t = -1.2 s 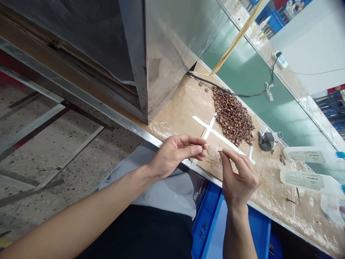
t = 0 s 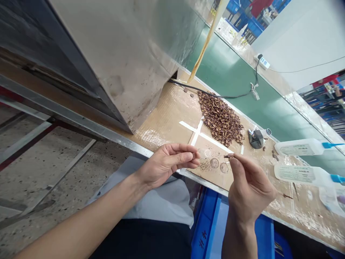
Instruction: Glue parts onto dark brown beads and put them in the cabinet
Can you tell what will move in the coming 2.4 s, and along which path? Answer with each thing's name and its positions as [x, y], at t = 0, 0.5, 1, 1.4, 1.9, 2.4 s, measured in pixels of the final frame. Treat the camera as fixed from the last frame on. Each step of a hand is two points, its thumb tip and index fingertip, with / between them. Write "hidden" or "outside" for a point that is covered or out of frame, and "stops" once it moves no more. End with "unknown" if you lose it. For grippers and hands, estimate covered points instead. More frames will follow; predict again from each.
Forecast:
small brown and gold part: [227, 156] [207, 156] [204, 157] [200, 157] stops
right hand: [233, 159]/[236, 156] [211, 158]/[213, 154] [208, 159]/[210, 154] [206, 159]/[206, 155] [203, 158]/[204, 155] [203, 159]/[203, 157]

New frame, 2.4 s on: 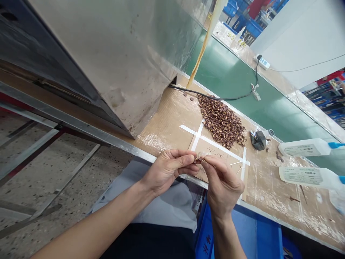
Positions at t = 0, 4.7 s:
left hand: [197, 158]/[196, 156] [184, 149]/[195, 148]
right hand: [204, 163]/[204, 161] [225, 188]/[226, 190]

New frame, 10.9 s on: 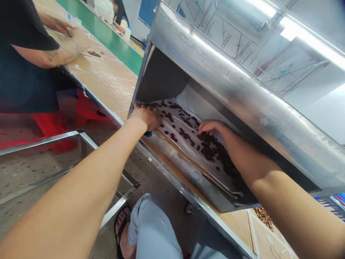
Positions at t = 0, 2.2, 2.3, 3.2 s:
right hand: [197, 129]/[199, 127] [217, 166]/[212, 157] [215, 167]/[214, 152] [200, 191]/[197, 170]

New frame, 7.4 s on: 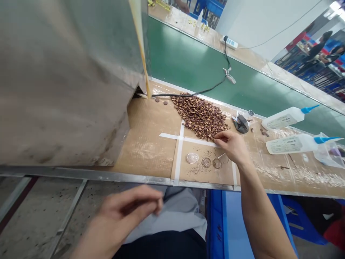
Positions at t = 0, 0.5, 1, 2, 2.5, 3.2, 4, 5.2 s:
dark brown bead: hidden hidden hidden [185, 182] hidden hidden hidden [176, 167]
small brown and gold part: hidden [227, 140] [195, 173] [190, 179] [202, 166] [194, 161] stops
right hand: [217, 140]/[215, 141] [228, 144]/[226, 140] [195, 176]/[197, 167] [192, 180]/[192, 176] [203, 171]/[204, 164] [200, 163]/[195, 160] [200, 162]/[196, 159] [203, 166]/[201, 161]

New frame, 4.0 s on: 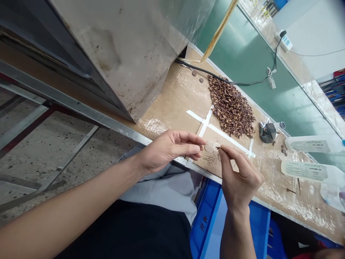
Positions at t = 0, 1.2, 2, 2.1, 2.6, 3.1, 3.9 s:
small brown and gold part: [218, 148] [226, 149] [215, 150] stops
left hand: [204, 150]/[206, 146] [207, 147]/[208, 143] [210, 149]/[205, 147] [211, 149]/[205, 148] [210, 149]/[204, 149] [212, 149]/[206, 147] [215, 149]/[209, 147]
right hand: [224, 151]/[221, 147] [232, 155]/[233, 150] [219, 153]/[221, 148] [219, 153]/[221, 148] [218, 153]/[218, 149] stops

